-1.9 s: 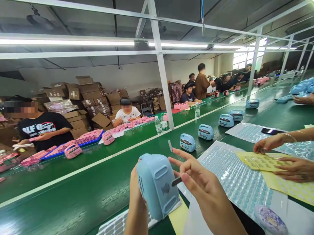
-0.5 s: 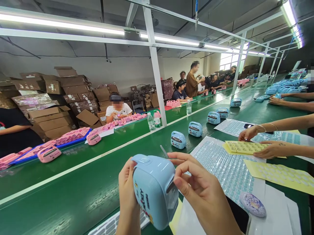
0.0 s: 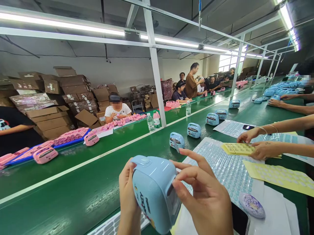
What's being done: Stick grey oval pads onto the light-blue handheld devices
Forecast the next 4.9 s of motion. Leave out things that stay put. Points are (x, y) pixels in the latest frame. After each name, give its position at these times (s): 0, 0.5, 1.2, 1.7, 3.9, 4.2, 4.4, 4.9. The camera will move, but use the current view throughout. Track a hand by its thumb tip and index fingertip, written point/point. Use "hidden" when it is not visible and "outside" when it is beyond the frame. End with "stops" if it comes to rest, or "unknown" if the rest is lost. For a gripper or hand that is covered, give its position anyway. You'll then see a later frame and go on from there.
light-blue handheld device: (150, 187) (146, 184) (139, 184) (134, 184) hidden hidden (111, 158) (107, 183)
grey oval pad: (170, 189) (148, 171) (142, 171) (137, 171) hidden hidden hidden hidden
grey oval pad: (170, 156) (177, 161) (162, 207) (163, 194) hidden hidden hidden hidden
right hand: (173, 177)/(180, 171) (184, 160)/(188, 149) (163, 191)/(171, 202) (166, 186)/(172, 200) (155, 194)/(152, 170) (176, 186)/(168, 175) (172, 186)/(170, 185) outside

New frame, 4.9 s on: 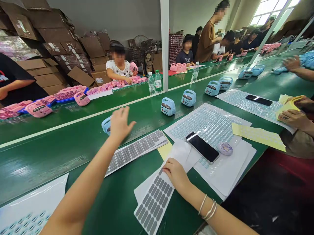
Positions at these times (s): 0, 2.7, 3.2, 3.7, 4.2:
light-blue handheld device: (110, 125) (89, 125) stops
light-blue handheld device: (168, 106) (144, 116) (116, 138) (120, 138) (123, 140)
grey oval pad: hidden (178, 117) (139, 133) (139, 137) (139, 140)
grey oval pad: hidden hidden (146, 92) (146, 93) (154, 92)
left hand: (134, 126)/(131, 117) (128, 105)/(134, 114) (115, 115)/(116, 127) (116, 113)/(118, 125) (123, 120)/(119, 125)
right hand: (163, 168)/(162, 171) (183, 112)/(183, 120) (145, 121)/(146, 134) (144, 125)/(146, 136) (145, 131)/(147, 137)

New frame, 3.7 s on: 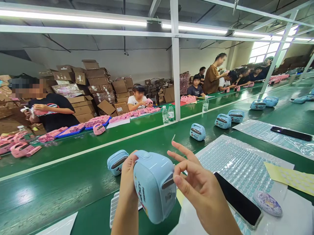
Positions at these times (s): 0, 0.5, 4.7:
light-blue handheld device: (154, 185) (154, 188) (142, 185)
grey oval pad: (168, 183) (168, 187) (149, 176)
grey oval pad: (173, 138) (180, 136) (160, 206)
left hand: (144, 152)/(142, 161) (148, 157)/(143, 161) (122, 152)/(124, 165)
right hand: (172, 170)/(175, 182) (173, 177)/(175, 185) (163, 195)/(162, 165)

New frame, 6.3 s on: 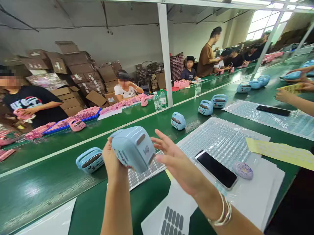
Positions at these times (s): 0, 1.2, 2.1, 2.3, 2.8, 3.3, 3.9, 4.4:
light-blue handheld device: (178, 121) (178, 121) (178, 121) (178, 121) (177, 119) (169, 126) (137, 160) (138, 158)
grey oval pad: hidden hidden hidden hidden (197, 191) (183, 177) (156, 151) (153, 152)
grey oval pad: hidden hidden hidden (174, 186) (200, 183) (184, 162) (155, 126) (153, 127)
sheet of grey oval pads: (175, 215) (174, 226) (174, 227) (176, 226) (184, 176) (184, 176) hidden hidden
right hand: (157, 157)/(157, 131) (189, 218)/(184, 223) (184, 216)/(176, 204) (183, 221)/(172, 194) (217, 217)/(201, 194) unknown

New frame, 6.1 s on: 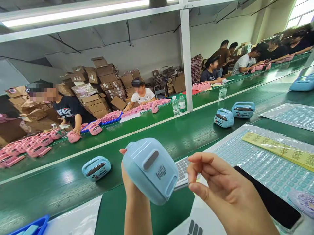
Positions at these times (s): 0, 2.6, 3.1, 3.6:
light-blue handheld device: (150, 170) hidden hidden (169, 176)
grey oval pad: (151, 160) hidden hidden (174, 162)

